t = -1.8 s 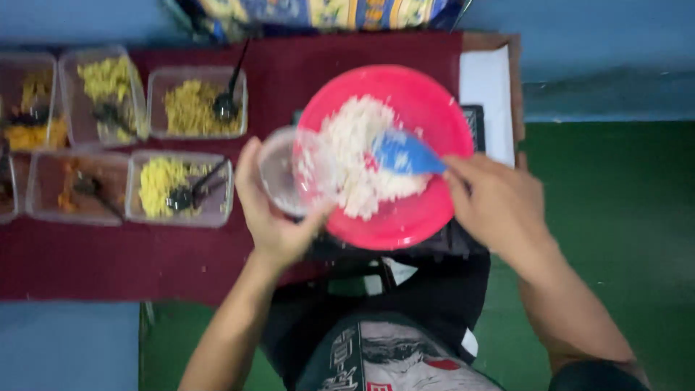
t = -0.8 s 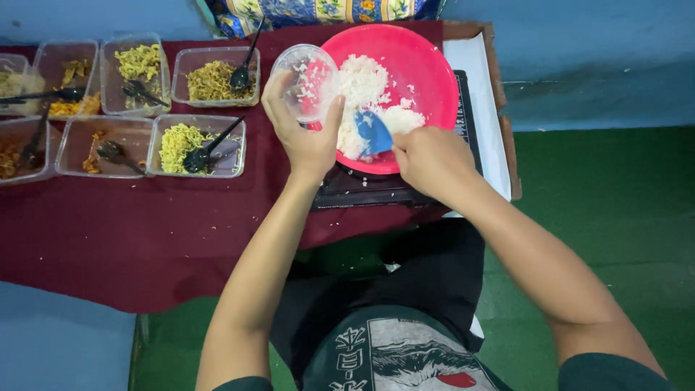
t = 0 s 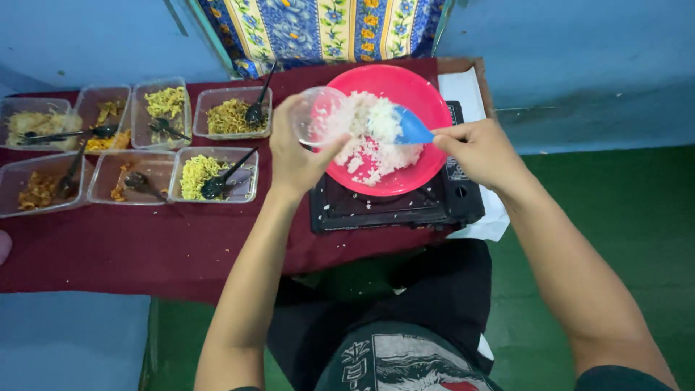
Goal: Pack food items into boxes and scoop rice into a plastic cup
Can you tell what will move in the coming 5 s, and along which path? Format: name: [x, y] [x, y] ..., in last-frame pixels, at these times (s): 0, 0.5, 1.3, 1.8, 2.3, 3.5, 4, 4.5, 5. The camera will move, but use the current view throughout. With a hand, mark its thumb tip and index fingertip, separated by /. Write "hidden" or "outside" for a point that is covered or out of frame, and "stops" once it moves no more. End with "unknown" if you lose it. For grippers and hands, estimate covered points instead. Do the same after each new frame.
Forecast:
clear plastic cup: [321, 117] [350, 134] [323, 137] [323, 138] [324, 135] [353, 156] [334, 218] [335, 262] [348, 266]
blue rice paddle: [404, 126] [370, 116] [410, 147] [379, 163] [398, 144] [369, 156] [360, 203] [354, 256] [362, 266]
left hand: [346, 135]/[299, 97] [375, 156]/[318, 93] [351, 152]/[286, 111] [351, 152]/[292, 115] [352, 152]/[292, 107] [381, 183]/[318, 113] [323, 257]/[317, 194] [303, 264]/[329, 233] [308, 267]/[348, 240]
right hand: [432, 140]/[428, 134] [415, 136]/[402, 128] [441, 176]/[433, 155] [405, 171]/[418, 191] [430, 152]/[424, 150] [417, 171]/[403, 163] [413, 211]/[402, 205] [401, 266]/[390, 264] [403, 276]/[393, 271]

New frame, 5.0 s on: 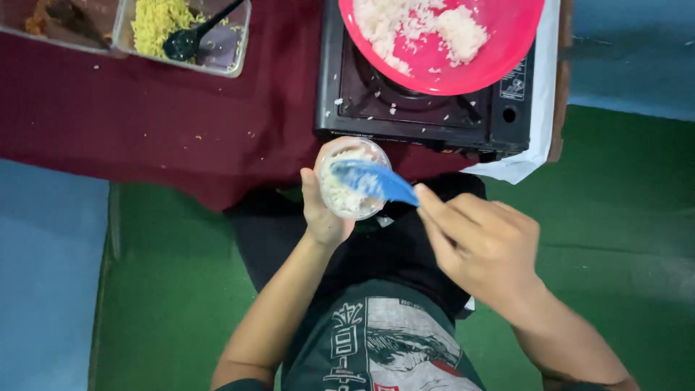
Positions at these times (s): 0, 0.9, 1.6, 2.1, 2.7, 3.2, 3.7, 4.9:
clear plastic cup: [354, 178] [330, 164] [320, 154] [331, 104] [326, 106] [340, 130] [340, 135] [341, 149]
blue rice paddle: [375, 180] [469, 16] [436, 23] [407, 45] [433, 22] [366, 115] [369, 138] [375, 140]
left hand: [304, 171]/[357, 147] [278, 153]/[337, 133] [272, 145]/[324, 124] [282, 77]/[331, 70] [270, 81]/[329, 71] [288, 98]/[344, 91] [296, 112]/[348, 107] [301, 122]/[352, 118]
right hand: [424, 202]/[416, 193] [485, 83]/[499, 36] [475, 56]/[455, 76] [446, 63]/[435, 66] [476, 53]/[463, 44] [435, 139]/[411, 130] [435, 150]/[419, 150] [443, 160]/[427, 156]

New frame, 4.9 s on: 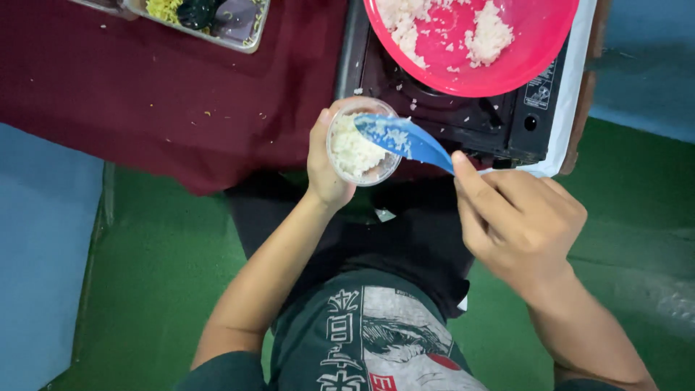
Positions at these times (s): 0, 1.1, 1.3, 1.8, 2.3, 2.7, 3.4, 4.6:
clear plastic cup: [364, 143] [363, 146] [359, 146] [370, 148] [353, 110] [355, 96] [358, 94] [356, 145]
blue rice paddle: [402, 138] [385, 142] [381, 156] [387, 153] outside [437, 32] [459, 29] [380, 155]
left hand: [326, 110]/[379, 112] [328, 133]/[359, 108] [322, 134]/[353, 109] [341, 137]/[366, 113] [296, 89]/[350, 55] [300, 62]/[356, 28] [292, 57]/[366, 53] [315, 120]/[361, 110]
right hand: [469, 167]/[455, 161] [439, 182]/[432, 162] [435, 195]/[421, 173] [440, 185]/[433, 166] [540, 53]/[528, 25] [474, 61]/[468, 80] [503, 60]/[494, 49] [443, 170]/[428, 167]

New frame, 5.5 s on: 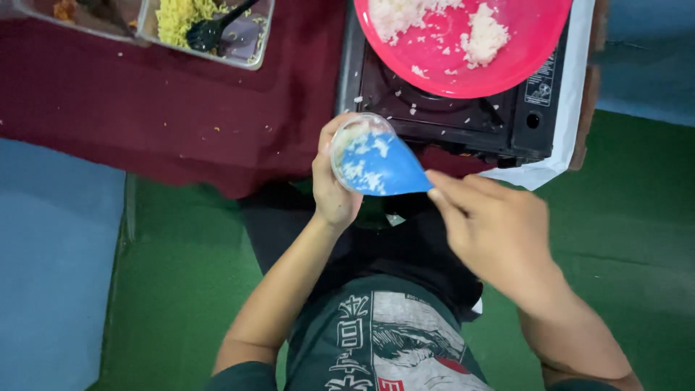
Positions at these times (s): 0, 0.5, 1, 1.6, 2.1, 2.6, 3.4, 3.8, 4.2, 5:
clear plastic cup: [365, 152] [370, 156] [368, 174] [377, 183] [360, 174] [359, 170] [357, 171] [353, 169] [345, 167] [346, 163]
blue rice paddle: [382, 165] [385, 162] [392, 190] [400, 195] [406, 179] [370, 179] [376, 171] [362, 177] [382, 161] [379, 172]
left hand: [328, 143]/[354, 118] [331, 138]/[366, 123] [335, 158]/[362, 145] [334, 158]/[390, 158] [312, 151]/[372, 138] [320, 155]/[357, 133] [321, 155]/[359, 135] [318, 152]/[354, 130] [304, 154]/[335, 131] [301, 143]/[360, 135]
right hand: [439, 192]/[429, 173] [441, 192]/[426, 174] [449, 211]/[436, 211] [456, 228]/[443, 211] [462, 211]/[452, 193] [421, 207]/[413, 197] [423, 201]/[414, 190] [410, 204]/[395, 196] [430, 194]/[424, 182] [432, 189]/[426, 179]

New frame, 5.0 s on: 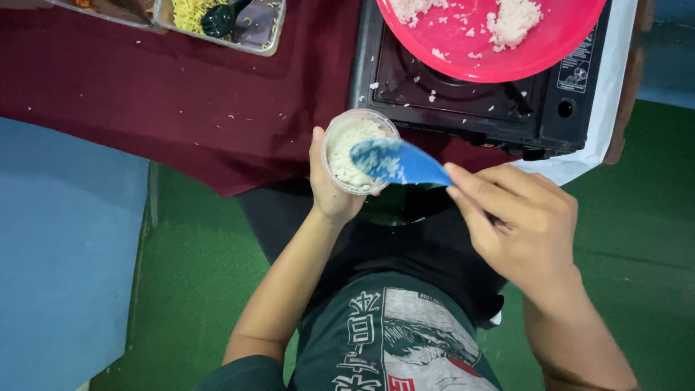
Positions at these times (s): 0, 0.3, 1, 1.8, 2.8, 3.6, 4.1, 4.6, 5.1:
clear plastic cup: [363, 152] [368, 158] [365, 151] [364, 140] [358, 117] [393, 88] [391, 75] [378, 74] [369, 95]
blue rice paddle: [396, 162] [392, 163] [381, 164] [379, 149] [563, 2] [533, 1] [461, 25] [472, 15] [415, 47]
left hand: [316, 131]/[378, 124] [324, 132]/[371, 120] [320, 133]/[371, 124] [319, 128]/[367, 120] [312, 104]/[362, 85] [348, 61]/[392, 46] [344, 46]/[393, 22] [332, 44]/[379, 32] [315, 74]/[381, 59]
right hand: [453, 180]/[446, 170] [453, 173]/[443, 166] [439, 173]/[430, 166] [437, 169]/[430, 158] [604, 70]/[608, 37] [593, 44]/[578, 51] [513, 36]/[503, 59] [528, 29]/[517, 19] [519, 74]/[482, 63]

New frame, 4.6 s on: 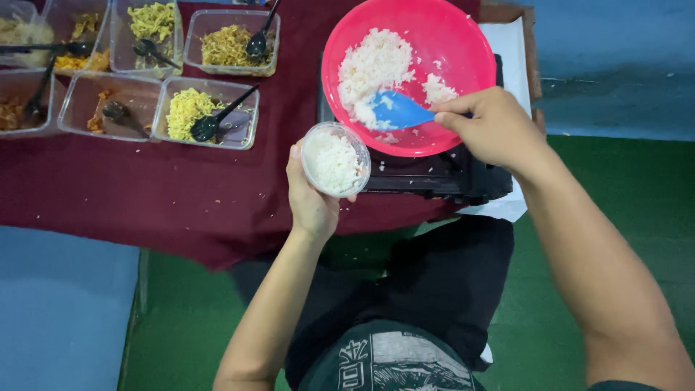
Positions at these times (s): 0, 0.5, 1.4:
clear plastic cup: [335, 160] [331, 174] [328, 196]
blue rice paddle: [399, 110] [354, 143] [359, 175]
left hand: [295, 144]/[331, 130] [285, 165]/[337, 146] [287, 185]/[324, 166]
right hand: [440, 116]/[432, 109] [432, 153]/[402, 150] [419, 187]/[404, 183]

